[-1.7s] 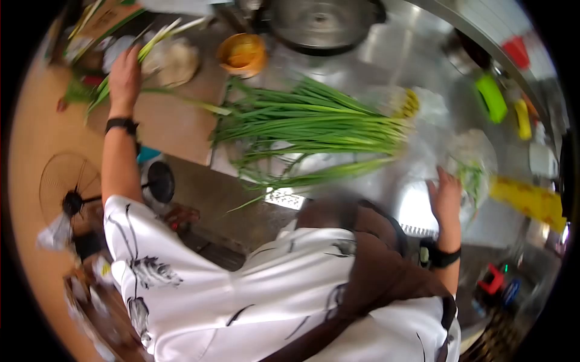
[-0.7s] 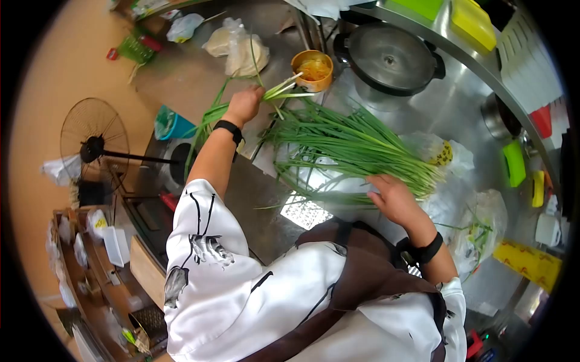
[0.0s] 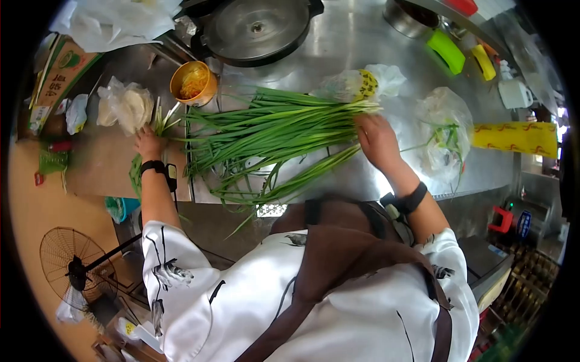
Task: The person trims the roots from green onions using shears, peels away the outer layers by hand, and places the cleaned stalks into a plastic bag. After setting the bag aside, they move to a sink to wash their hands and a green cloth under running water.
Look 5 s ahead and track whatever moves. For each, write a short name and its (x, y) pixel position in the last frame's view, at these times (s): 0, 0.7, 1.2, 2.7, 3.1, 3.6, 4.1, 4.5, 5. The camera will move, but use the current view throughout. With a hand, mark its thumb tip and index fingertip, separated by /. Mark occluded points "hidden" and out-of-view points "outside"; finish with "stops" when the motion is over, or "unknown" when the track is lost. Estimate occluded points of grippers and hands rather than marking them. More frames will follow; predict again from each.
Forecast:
small bunch of green onions: (150, 145) (157, 158) stops
handful of green onions: hidden (340, 139) (383, 153) (365, 139) (355, 152) (312, 120) (332, 117) (373, 144) (362, 160)
green onion peelings: hidden hidden hidden (394, 173) (420, 143) (426, 155) (414, 144) (413, 148) (442, 145)
left hand: (160, 136)/(147, 122) (345, 139)/(348, 127) (384, 157)/(384, 155) (378, 150)/(375, 144) (367, 165)/(363, 160) (325, 122)/(320, 113) (346, 127)/(341, 120) (389, 152)/(382, 148) (371, 162)/(368, 160)
right hand: (359, 128)/(356, 118) (383, 138)/(382, 121) (407, 143)/(398, 152) (388, 142)/(386, 143) (411, 137)/(412, 140) (428, 136)/(421, 138) (403, 143)/(399, 136) (399, 143)/(396, 143) (437, 136)/(431, 138)

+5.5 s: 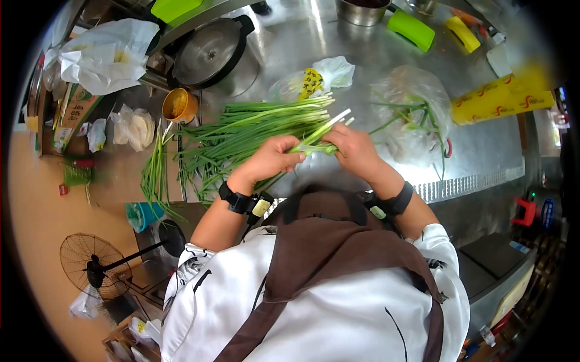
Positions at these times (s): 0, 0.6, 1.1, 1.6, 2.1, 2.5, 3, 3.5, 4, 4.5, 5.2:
handful of green onions: (295, 149) (253, 116) (259, 112) (276, 125) (255, 113) (268, 110) (261, 111) (280, 125) (289, 149) (289, 154) (276, 175)
green onion peelings: (331, 148) (389, 126) (345, 119) (339, 122) (420, 131) (483, 129) (413, 106) (420, 114) stops
left hand: (305, 156)/(303, 156) (259, 114)/(256, 108) (266, 120)/(263, 114) (281, 128)/(275, 127) (263, 116)/(258, 114) (279, 112)/(273, 106) (274, 119)/(269, 115) (293, 133)/(289, 130) (292, 156)/(286, 149) (297, 154)/(291, 148) (281, 185)/(283, 184)
right hand: (334, 144)/(325, 138) (379, 111)/(375, 113) (327, 117)/(325, 114) (317, 112)/(317, 114) (436, 106)/(433, 109) (517, 121)/(510, 115) (414, 114)/(418, 100) (333, 104)/(332, 106) (297, 124)/(298, 130) (304, 128)/(301, 126) (297, 148)/(288, 144)

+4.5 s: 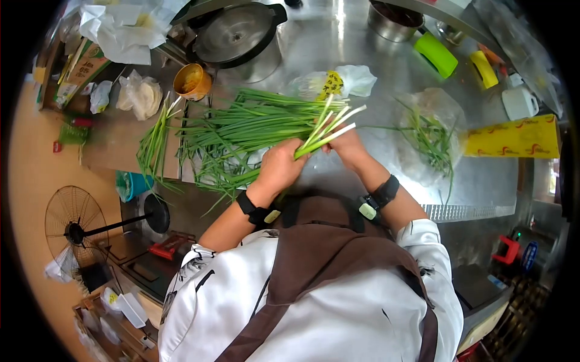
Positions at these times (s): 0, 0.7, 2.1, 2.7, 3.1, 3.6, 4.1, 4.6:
handful of green onions: (299, 152) (283, 171) (153, 136) (157, 135) stops
handful of green onions: hidden hidden hidden hidden hidden (300, 115) (294, 138) (279, 113)
green onion peelings: hidden hidden hidden hidden hidden hidden (365, 132) (377, 140)
left hand: (308, 154)/(303, 147) (287, 182)/(289, 181) (165, 130)/(149, 124) (267, 145)/(267, 136) (288, 118)/(289, 107) (301, 119)/(303, 113) (295, 142)/(294, 133) (284, 114)/(283, 105)
right hand: (319, 129)/(316, 127) (309, 148)/(300, 142) (473, 143)/(468, 139) (450, 155)/(457, 162) (395, 141)/(399, 138) (336, 125)/(338, 124) (375, 120)/(367, 128) (392, 122)/(381, 123)

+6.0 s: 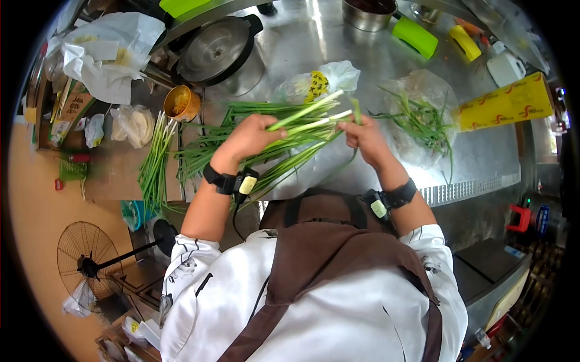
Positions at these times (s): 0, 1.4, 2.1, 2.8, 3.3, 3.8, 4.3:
handful of green onions: (276, 126) (277, 126) (282, 117) (212, 117) (206, 118) (173, 123) (357, 126)
green onion peelings: (355, 127) (354, 127) (340, 130) (370, 134) (287, 124) (389, 114) (426, 119)
left hand: (285, 132)/(279, 131) (285, 129)/(279, 123) (291, 127)/(285, 122) (217, 116)/(213, 105) (210, 112)/(217, 104) (185, 116)/(188, 112) (362, 137)/(367, 132)
right hand: (339, 124)/(339, 125) (343, 125)/(338, 130) (322, 119)/(323, 126) (372, 109)/(366, 117) (270, 134)/(267, 110) (383, 93)/(375, 99) (432, 120)/(435, 112)

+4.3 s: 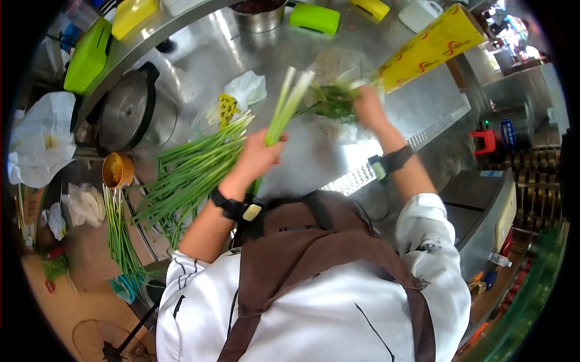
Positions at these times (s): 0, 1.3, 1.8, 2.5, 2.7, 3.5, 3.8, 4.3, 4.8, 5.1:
handful of green onions: (272, 136) (219, 131) (185, 160) (195, 153) (201, 159) (171, 165) (170, 154) (184, 153) (148, 156) (147, 165)
green onion peelings: hidden hidden hidden hidden hidden (242, 132) (212, 146) (221, 152) (237, 155) (271, 142)
clear plastic bag: (337, 86) (308, 84) (310, 94) stops
left hand: (281, 145)/(285, 137) (233, 130)/(228, 123) (192, 160)/(188, 155) (202, 154)/(197, 147) (207, 164)/(199, 157) (184, 166)/(182, 162) (181, 153)/(184, 150) (194, 142)/(201, 139) (154, 144)/(156, 145) (152, 160)/(153, 155)
right hand: (351, 96)/(351, 87) (322, 115)/(321, 97) (325, 140)/(323, 123) (236, 155)/(238, 152) (221, 148)/(223, 155) (237, 136)/(229, 136) (194, 155)/(195, 153) (201, 145)/(202, 154) (220, 158)/(227, 168) (260, 120)/(256, 134)

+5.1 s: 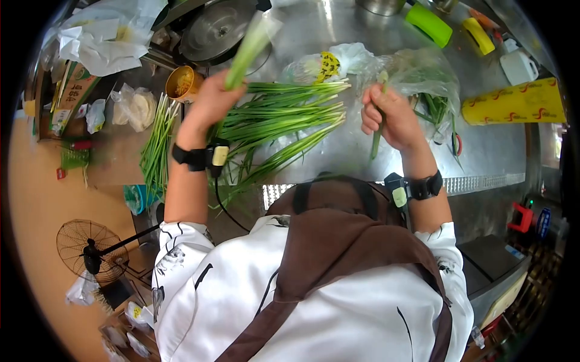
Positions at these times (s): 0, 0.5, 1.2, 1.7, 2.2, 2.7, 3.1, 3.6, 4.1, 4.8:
handful of green onions: (231, 83) (288, 86) (290, 79) (282, 87) (255, 79) (252, 86) (214, 93) (60, 180) (138, 130) (156, 141)
green onion peelings: (380, 113) (392, 128) (336, 100) (332, 109) (306, 69) (310, 72) (395, 50) (421, 105) (417, 115) (416, 117)
left hand: (240, 79)/(241, 76) (291, 85)/(293, 76) (303, 88)/(306, 84) (293, 94)/(286, 82) (272, 83)/(271, 70) (275, 87)/(278, 76) (228, 88)/(231, 84) (41, 170)/(39, 165) (138, 123)/(130, 116) (284, 107)/(287, 100)
right hand: (378, 87)/(368, 99) (382, 108)/(377, 110) (313, 97)/(312, 81) (304, 90)/(302, 85) (287, 73)/(286, 68) (290, 71)/(290, 76) (425, 17)/(410, 13) (447, 67)/(433, 65) (440, 82)/(426, 80) (410, 101)/(401, 96)

